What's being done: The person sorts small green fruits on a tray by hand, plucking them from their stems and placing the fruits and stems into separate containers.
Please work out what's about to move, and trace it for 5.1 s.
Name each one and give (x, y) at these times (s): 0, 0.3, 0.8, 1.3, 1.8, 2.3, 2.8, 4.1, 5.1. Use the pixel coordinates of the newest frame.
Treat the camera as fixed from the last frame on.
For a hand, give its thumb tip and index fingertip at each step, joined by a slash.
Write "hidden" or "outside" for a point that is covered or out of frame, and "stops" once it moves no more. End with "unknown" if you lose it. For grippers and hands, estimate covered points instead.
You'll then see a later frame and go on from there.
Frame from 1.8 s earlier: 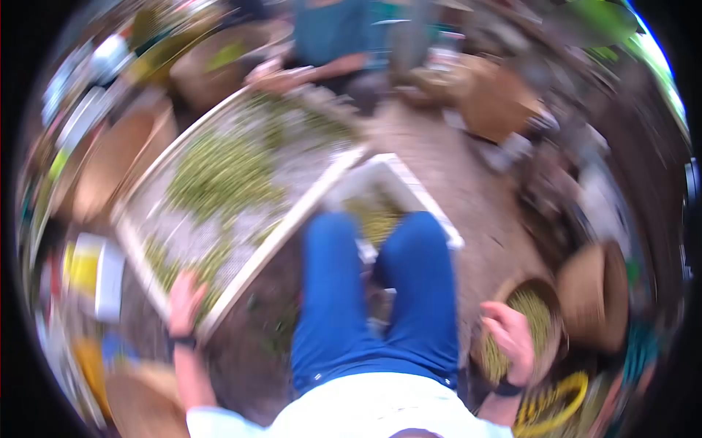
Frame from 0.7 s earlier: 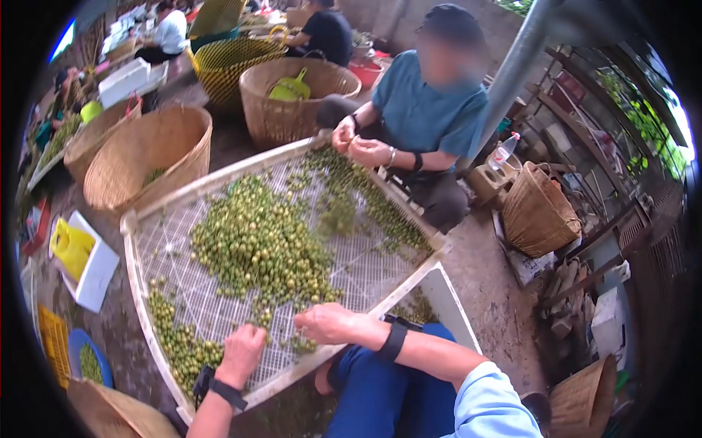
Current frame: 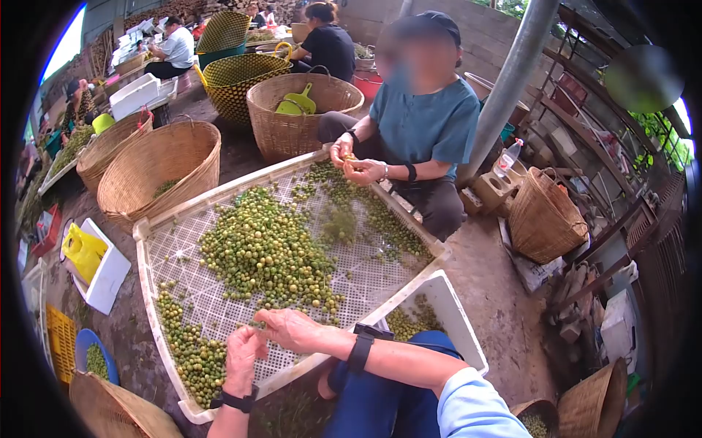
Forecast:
left hand: (261, 331)/(261, 337) (244, 335)/(249, 339) (277, 428)/(278, 420) (259, 394)/(259, 388) (287, 420)/(287, 414) (236, 348)/(234, 345) (231, 366)/(230, 364) (233, 359)/(239, 358) (226, 359)/(229, 360)
right hand: (263, 334)/(262, 320) (247, 336)/(246, 336) (270, 315)/(265, 313) (257, 321)/(260, 315) (259, 312)/(250, 305) (242, 349)/(240, 345) (257, 351)/(254, 345) (243, 357)/(248, 358) (241, 368)/(240, 360)

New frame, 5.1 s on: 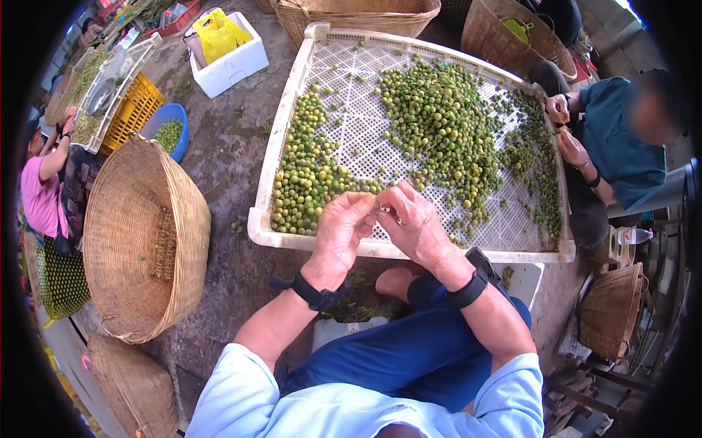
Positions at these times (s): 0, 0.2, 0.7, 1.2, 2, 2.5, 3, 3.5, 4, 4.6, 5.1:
left hand: (368, 196)/(369, 198) (364, 199)/(362, 203) (323, 202)/(324, 198) (359, 206)/(368, 196) (362, 184)/(360, 185) (354, 191)/(351, 189) (288, 224)/(287, 220) (303, 183)/(301, 173) (309, 180)/(308, 176) (313, 181)/(311, 178) (343, 183)/(346, 179)
right hand: (379, 215)/(386, 206) (377, 218)/(383, 213) (374, 294)/(342, 277) (357, 286)/(350, 277) (388, 204)/(387, 197) (406, 177)/(407, 177) (498, 215)/(492, 205) (444, 215)/(438, 212) (361, 175)/(362, 169) (358, 176)/(357, 172) (371, 195)/(362, 191)

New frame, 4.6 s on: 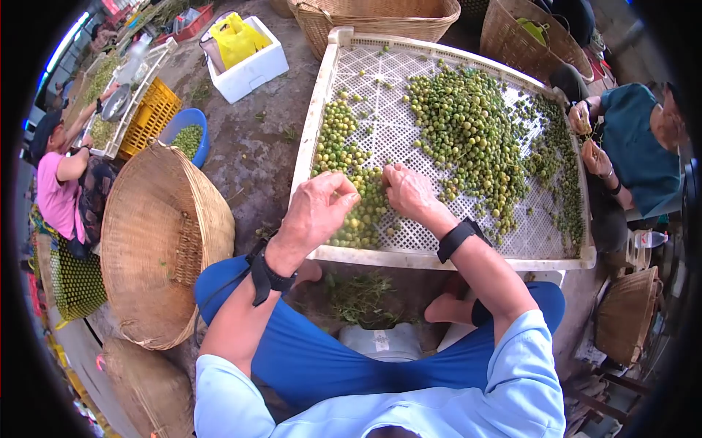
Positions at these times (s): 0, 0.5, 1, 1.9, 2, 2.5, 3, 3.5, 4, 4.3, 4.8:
small sprig of green fruits: hidden hidden hidden (464, 239) (463, 241) (450, 235) (431, 246) (438, 235) stops
left hand: (351, 194)/(349, 191) (381, 196)/(383, 192) (406, 213)/(402, 215) (410, 236)/(407, 229) (414, 244)/(413, 236) (432, 242)/(429, 237) (428, 239)/(424, 250) (429, 227)/(425, 240) (435, 228)/(436, 231) (431, 222)/(429, 223) (432, 223)/(433, 220)
right hand: (391, 186)/(390, 182) (407, 207)/(398, 203) (404, 219)/(404, 198) (468, 251)/(474, 244) (468, 245)/(475, 237) (444, 242)/(447, 230) (431, 251)/(433, 246) (437, 236)/(439, 238) (454, 225)/(450, 226) (452, 223)/(445, 227) (451, 220)/(446, 230)

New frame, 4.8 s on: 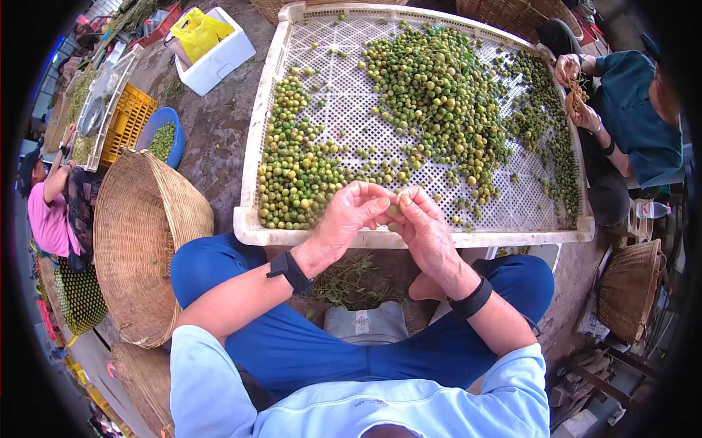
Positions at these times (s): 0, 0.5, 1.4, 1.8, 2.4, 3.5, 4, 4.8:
left hand: (383, 198)/(386, 194) (377, 227)/(378, 220) (328, 196)/(330, 182) (410, 188)/(417, 177) (390, 212)/(395, 201) (419, 226)/(426, 222) (366, 219)/(369, 208) (341, 160)/(338, 156)
right hand: (405, 193)/(399, 205) (414, 276)/(409, 268) (406, 211)/(400, 184) (444, 201)/(441, 192) (431, 209)/(436, 201) (480, 202)/(483, 197) (457, 208)/(461, 207) (389, 296)/(383, 289)

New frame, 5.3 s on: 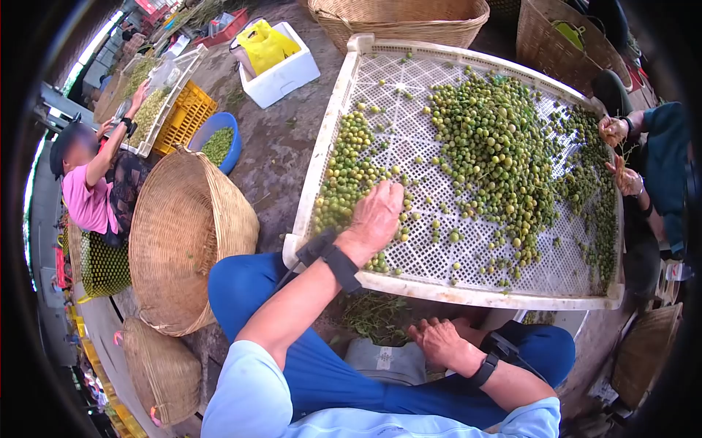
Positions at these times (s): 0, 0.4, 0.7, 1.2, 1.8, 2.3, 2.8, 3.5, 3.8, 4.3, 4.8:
left hand: (390, 202)/(395, 197) (403, 214)/(396, 212) (428, 339)/(444, 333) (428, 290)/(434, 287) (428, 283)/(432, 279) (443, 282)/(447, 280) (449, 280)/(453, 277) (452, 289)/(456, 285) (449, 289)/(452, 286) stops
right hand: (423, 341)/(413, 329) (409, 337)/(409, 332) (518, 264)/(522, 256) (517, 255)/(519, 241) (457, 323)/(452, 319) (482, 264)/(486, 260) (475, 261)/(489, 260) (499, 263)/(500, 259) (503, 256)/(505, 257) (512, 260)/(515, 255) (505, 276)/(507, 274)

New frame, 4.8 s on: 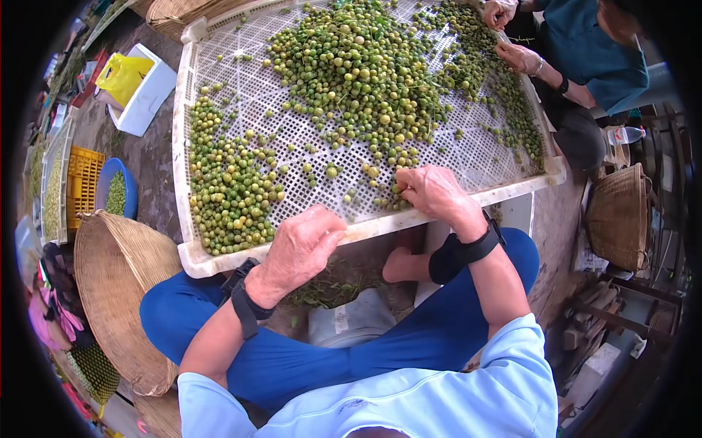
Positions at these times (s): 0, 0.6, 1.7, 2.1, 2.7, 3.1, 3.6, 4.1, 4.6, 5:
left hand: (337, 234)/(339, 231) (346, 224)/(346, 217) (365, 189)/(370, 173) (331, 200)/(339, 189) (263, 230)/(268, 218) (242, 199)/(239, 199) (254, 201)/(250, 198) (262, 199)/(262, 195) (242, 186)/(242, 182) (285, 290)/(291, 277)
right hand: (408, 191)/(410, 188) (377, 202)/(376, 203) (347, 289)/(341, 281) (403, 178)/(394, 150) (351, 209)/(342, 193) (288, 189)/(280, 186) (291, 194)/(296, 191) (304, 191)/(314, 192) (315, 262)/(315, 258) (320, 259)/(313, 248)

